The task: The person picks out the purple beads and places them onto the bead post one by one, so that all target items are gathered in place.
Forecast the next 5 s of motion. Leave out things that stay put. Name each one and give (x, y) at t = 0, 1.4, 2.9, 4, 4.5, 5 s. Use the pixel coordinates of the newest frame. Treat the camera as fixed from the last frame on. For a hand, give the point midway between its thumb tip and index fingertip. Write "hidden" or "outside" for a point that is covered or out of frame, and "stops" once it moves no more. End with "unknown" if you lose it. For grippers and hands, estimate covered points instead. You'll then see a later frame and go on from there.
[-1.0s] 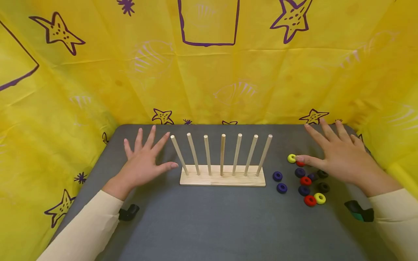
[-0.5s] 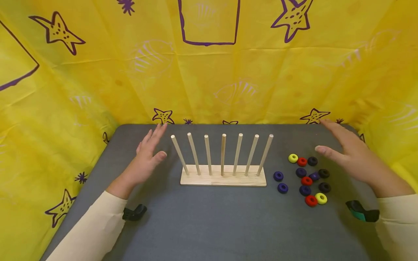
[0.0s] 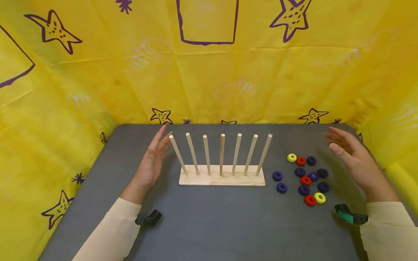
purple bead: (311, 160) (313, 158) (295, 139) (272, 132) (257, 173) (257, 173)
left hand: (156, 135) (183, 163) stops
right hand: (330, 137) (310, 156) (292, 140) (268, 135) (268, 137) (277, 132)

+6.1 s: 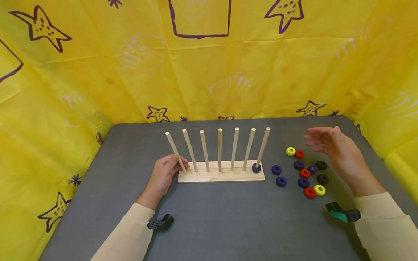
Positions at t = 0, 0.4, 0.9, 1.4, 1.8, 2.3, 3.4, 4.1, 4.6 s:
purple bead: (321, 165) (321, 165) (321, 165) (322, 164) (323, 161) (326, 157) (307, 148) (293, 135) (277, 127)
right hand: (321, 130) (328, 141) (322, 157) (319, 162) (321, 161) (322, 157) (304, 151) (290, 139) (274, 131)

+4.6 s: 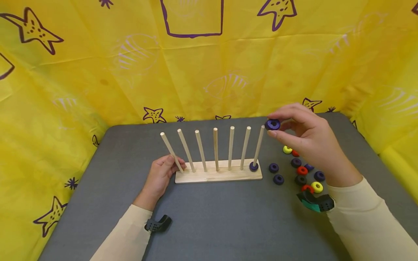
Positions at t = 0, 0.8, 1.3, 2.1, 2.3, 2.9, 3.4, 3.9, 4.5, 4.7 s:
purple bead: (272, 125) (255, 164) stops
right hand: (269, 128) (261, 128) (265, 127) (291, 127) (297, 127) (317, 133) (317, 146) (310, 159) (308, 164) (308, 163)

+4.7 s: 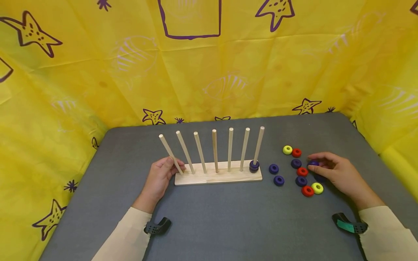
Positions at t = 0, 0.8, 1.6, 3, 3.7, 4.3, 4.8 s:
purple bead: (313, 164) (315, 155) (304, 150) (287, 139) (269, 131) (263, 127) (263, 129)
right hand: (308, 163) (311, 157) (302, 153) (284, 143) (264, 134) (260, 131) (259, 131)

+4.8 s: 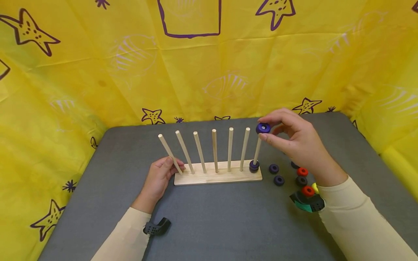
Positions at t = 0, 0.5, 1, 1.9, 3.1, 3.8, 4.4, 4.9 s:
purple bead: (263, 128) (259, 140) (255, 161) stops
right hand: (259, 131) (259, 133) (265, 131) (307, 130) (324, 161) (319, 169) stops

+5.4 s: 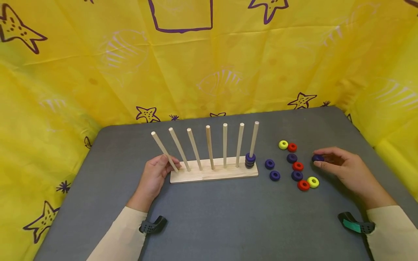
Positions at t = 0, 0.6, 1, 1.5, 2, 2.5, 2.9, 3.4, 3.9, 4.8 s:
purple bead: (317, 159) (312, 151) (307, 144) (298, 138) (285, 136) (277, 128) (268, 123) (259, 121) (257, 122) (251, 153)
right hand: (316, 159) (310, 152) (305, 146) (296, 141) (282, 140) (273, 133) (264, 127) (257, 126) (254, 126) (268, 119)

